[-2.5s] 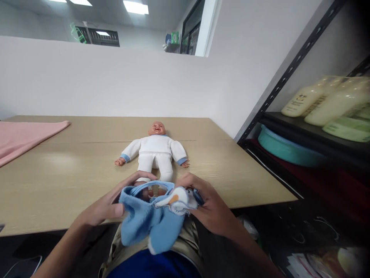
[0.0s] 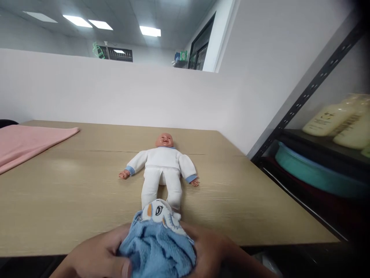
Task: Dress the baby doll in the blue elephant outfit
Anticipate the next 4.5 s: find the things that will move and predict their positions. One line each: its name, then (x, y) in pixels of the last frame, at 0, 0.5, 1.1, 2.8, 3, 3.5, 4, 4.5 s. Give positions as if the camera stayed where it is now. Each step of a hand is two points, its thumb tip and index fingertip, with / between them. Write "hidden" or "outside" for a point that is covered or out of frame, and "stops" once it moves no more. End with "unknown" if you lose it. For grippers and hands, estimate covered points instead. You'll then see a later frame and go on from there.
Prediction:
blue elephant overalls: (157, 246) (153, 235) (160, 224) (162, 218) (162, 215) (160, 206) (164, 193) (168, 192)
left hand: outside/(162, 245) (131, 268)/(157, 231) (147, 207)/(146, 201) (144, 209)/(146, 192) (144, 202)/(147, 191) (144, 197)/(146, 186) (143, 189)/(150, 177) (153, 171)/(151, 160)

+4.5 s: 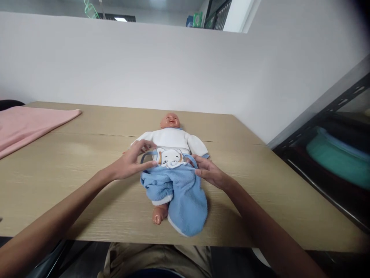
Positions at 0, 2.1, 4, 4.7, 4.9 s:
blue elephant overalls: (175, 185) (184, 185) (180, 188) (172, 183) (172, 181)
left hand: (157, 160)/(156, 147) (190, 191)/(190, 185) (183, 203)/(178, 182) (155, 179)/(151, 175) (154, 179)/(153, 174)
right hand: (194, 171)/(184, 163) (193, 187)/(197, 185) (198, 196)/(195, 178) (188, 169)/(193, 171) (189, 163)/(196, 168)

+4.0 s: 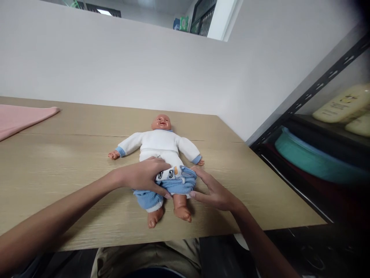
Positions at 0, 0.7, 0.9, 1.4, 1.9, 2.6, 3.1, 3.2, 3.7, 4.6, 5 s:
blue elephant overalls: (169, 185) (162, 181) (162, 178) (160, 162) (160, 165) (158, 162) (158, 165) (159, 164) (160, 162) (156, 158) (152, 155)
left hand: (172, 198)/(167, 180) (144, 178)/(140, 175) (144, 178)/(143, 174) (146, 146)/(144, 153) (142, 147)/(141, 151) (142, 140)/(143, 146) (140, 140)/(140, 147) (140, 139)/(140, 145) (138, 138)/(137, 148) (133, 137)/(134, 142) (125, 141)/(127, 141)
right hand: (186, 191)/(183, 175) (176, 166)/(181, 168) (177, 160)/(184, 166) (174, 142)/(177, 151) (176, 145)/(175, 151) (170, 144)/(172, 149) (178, 147)/(176, 150) (177, 145)/(175, 147) (181, 144)/(181, 143) (133, 141)/(129, 139) (143, 129)/(134, 126)

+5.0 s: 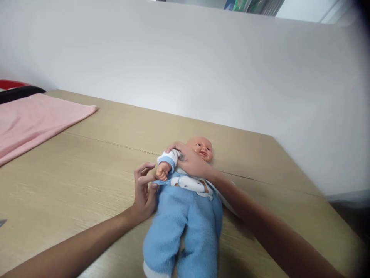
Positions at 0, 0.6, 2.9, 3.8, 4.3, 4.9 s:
left hand: (153, 181)/(156, 179) (152, 176)/(157, 175) (178, 170)/(177, 164) (223, 184)/(220, 181) (225, 192)/(226, 184) (222, 183)/(218, 181)
right hand: (176, 160)/(166, 155) (174, 166)/(165, 165) unknown

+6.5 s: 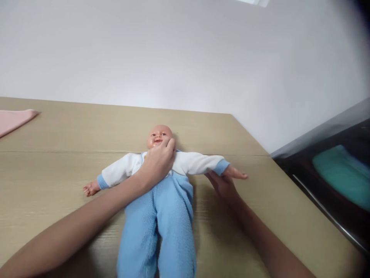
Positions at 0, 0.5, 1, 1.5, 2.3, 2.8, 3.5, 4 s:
left hand: (172, 151)/(173, 152) (178, 153)/(177, 153) (196, 182)/(191, 182) (162, 165)/(163, 163) (134, 177)/(134, 186) (126, 180)/(129, 178) outside outside

